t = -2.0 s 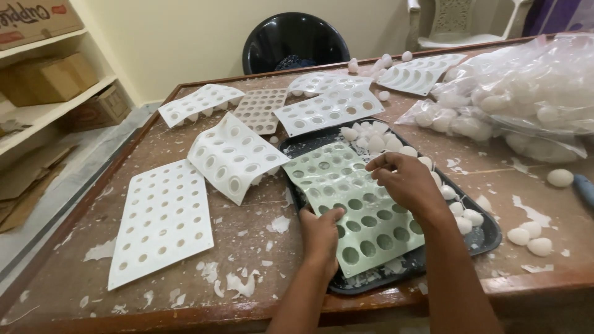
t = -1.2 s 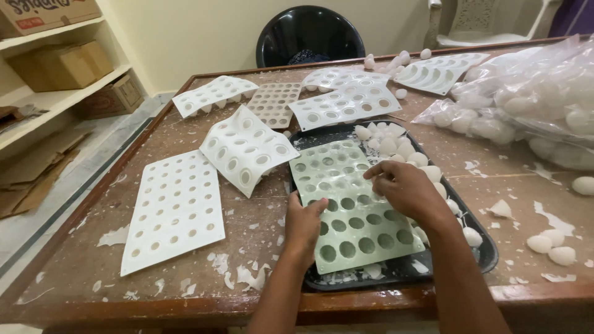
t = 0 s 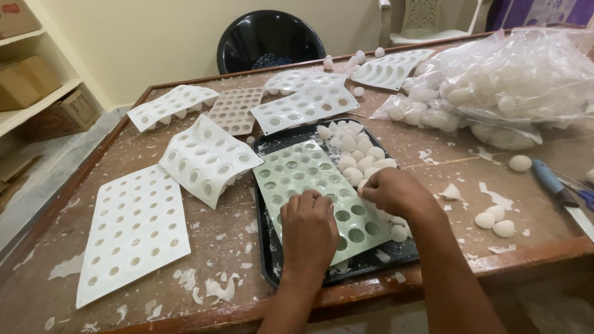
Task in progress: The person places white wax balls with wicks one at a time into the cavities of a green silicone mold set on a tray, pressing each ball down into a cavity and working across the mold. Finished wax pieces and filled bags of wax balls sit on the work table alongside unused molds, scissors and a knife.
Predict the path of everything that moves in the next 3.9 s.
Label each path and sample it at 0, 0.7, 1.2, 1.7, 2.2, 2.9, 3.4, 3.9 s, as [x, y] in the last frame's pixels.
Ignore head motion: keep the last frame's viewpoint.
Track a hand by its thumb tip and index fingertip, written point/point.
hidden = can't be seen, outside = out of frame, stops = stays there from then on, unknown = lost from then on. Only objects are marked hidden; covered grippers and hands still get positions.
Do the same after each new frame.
small white wax ball with wick: hidden hidden hidden [337, 191] [338, 186] [343, 181] [385, 163] hidden
left hand: [331, 207]/[328, 202] [328, 190]/[326, 180] [338, 206]/[329, 188] [341, 206]/[330, 186] [343, 205]/[328, 186] [331, 209]/[330, 190] [298, 186]/[294, 187] [271, 189]/[263, 187]
right hand: [361, 195]/[368, 197] [346, 196]/[347, 187] [335, 195]/[337, 185] [341, 199]/[339, 198] [342, 197]/[337, 197] [339, 183]/[342, 176] [376, 165]/[384, 147] [334, 193]/[336, 178]

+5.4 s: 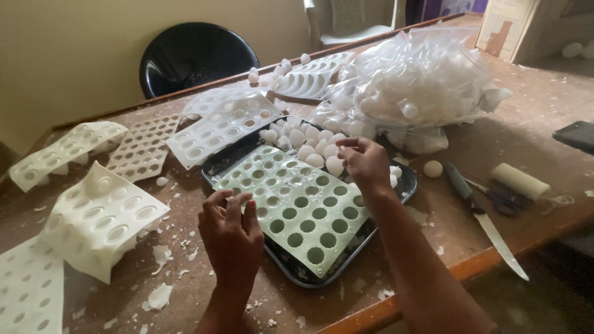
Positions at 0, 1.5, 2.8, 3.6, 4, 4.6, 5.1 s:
green silicone mold: [295, 204] [282, 207] [288, 209] [284, 206] [285, 206] [295, 207] [297, 209]
small white wax ball with wick: hidden hidden [298, 195] [307, 188] [302, 189] [282, 174] [296, 176]
left hand: [251, 204]/[245, 199] [310, 197]/[304, 192] [306, 204]/[299, 185] [312, 205]/[304, 179] [312, 208]/[302, 179] [289, 178]/[281, 174] [298, 182]/[291, 176]
right hand: [343, 148]/[339, 144] [310, 194]/[306, 173] [309, 196]/[318, 190] [313, 183]/[313, 187] [313, 184]/[314, 187] [319, 191]/[322, 179] [295, 182]/[297, 174]

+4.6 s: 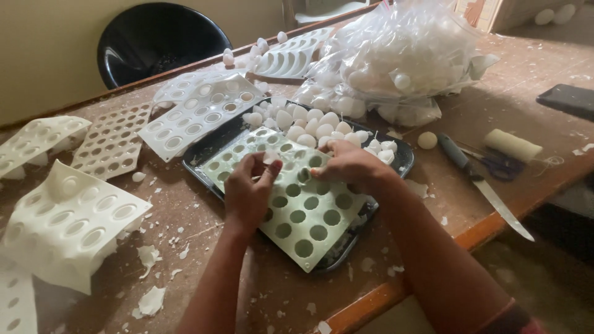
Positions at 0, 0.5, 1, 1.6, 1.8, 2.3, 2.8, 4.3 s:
green silicone mold: [286, 193] [289, 194] [289, 194] [276, 198] [272, 195] [272, 199] [263, 205] [263, 205]
large clear bag of wax balls: [399, 56] [399, 56] [399, 56] [399, 56] [399, 56] [399, 56] [399, 56] [403, 79]
small white wax ball with wick: [270, 159] [287, 159] hidden hidden hidden hidden hidden hidden
left hand: [279, 162]/[269, 159] [289, 166]/[281, 160] [282, 170]/[272, 166] [212, 189]/[210, 206] [210, 186]/[208, 195] [206, 190]/[196, 190] [226, 197]/[211, 193] unknown
right hand: [311, 173]/[312, 161] [287, 165]/[287, 158] [344, 136]/[358, 120] [262, 202]/[256, 190] [260, 199]/[255, 186] [259, 201]/[253, 188] [284, 169]/[282, 169] [317, 128]/[304, 123]

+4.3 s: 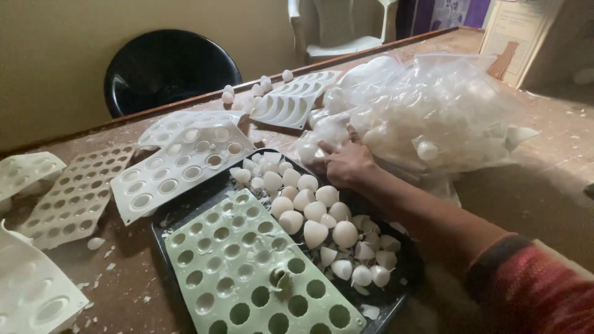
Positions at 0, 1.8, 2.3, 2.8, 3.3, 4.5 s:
green silicone mold: [252, 283] [252, 283] [252, 283] [245, 299] [249, 301] [252, 295]
large clear bag of wax balls: [441, 116] [455, 76] [489, 81] stops
clear bag of round wax pieces: [339, 135] [404, 104] [391, 124] stops
white crescent-cavity mold: [292, 99] [319, 89] [302, 104] stops
right hand: [325, 165]/[309, 158] [349, 109]/[329, 108] [295, 173]/[292, 167] [276, 277]/[277, 269] [283, 227]/[297, 233] [264, 262]/[260, 237]

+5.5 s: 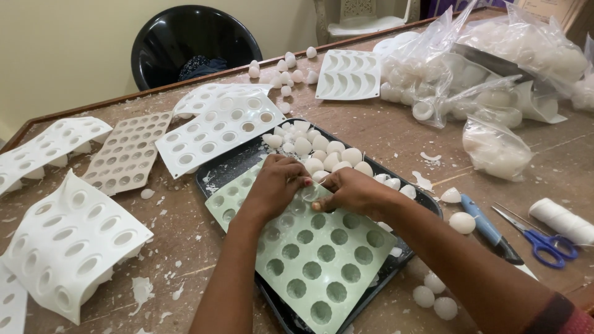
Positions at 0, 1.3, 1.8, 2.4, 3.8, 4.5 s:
small white wax ball with wick: [309, 192] [304, 183] [299, 183] [302, 199] hidden hidden
left hand: [308, 182]/[306, 180] [303, 193]/[301, 181] [302, 184]/[304, 179] [299, 201]/[296, 191] [244, 220]/[219, 234] [263, 221]/[237, 214]
right hand: [313, 210]/[312, 205] [314, 200]/[311, 201] [313, 199]/[311, 189] [314, 197]/[304, 186] [307, 183]/[323, 188] [307, 184]/[324, 195]

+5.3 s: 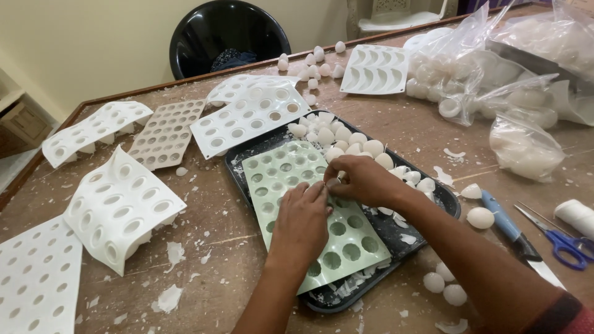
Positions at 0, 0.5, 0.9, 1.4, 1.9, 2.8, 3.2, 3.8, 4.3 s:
small white wax ball with wick: hidden hidden [337, 190] [342, 167] hidden hidden hidden hidden hidden
left hand: [328, 208]/[325, 190] [326, 208]/[324, 198] [328, 210]/[326, 201] [320, 210]/[321, 192] [276, 185]/[276, 180] [308, 194]/[309, 184] [316, 195]/[316, 186] [319, 204]/[317, 201] [327, 210]/[326, 207]
right hand: [332, 191]/[331, 180] [333, 186]/[329, 184] [333, 183]/[328, 187] [353, 157]/[346, 160] [363, 145]/[357, 145] [327, 196]/[320, 182] [327, 186]/[321, 191] [335, 216]/[333, 177] [339, 208]/[334, 186]

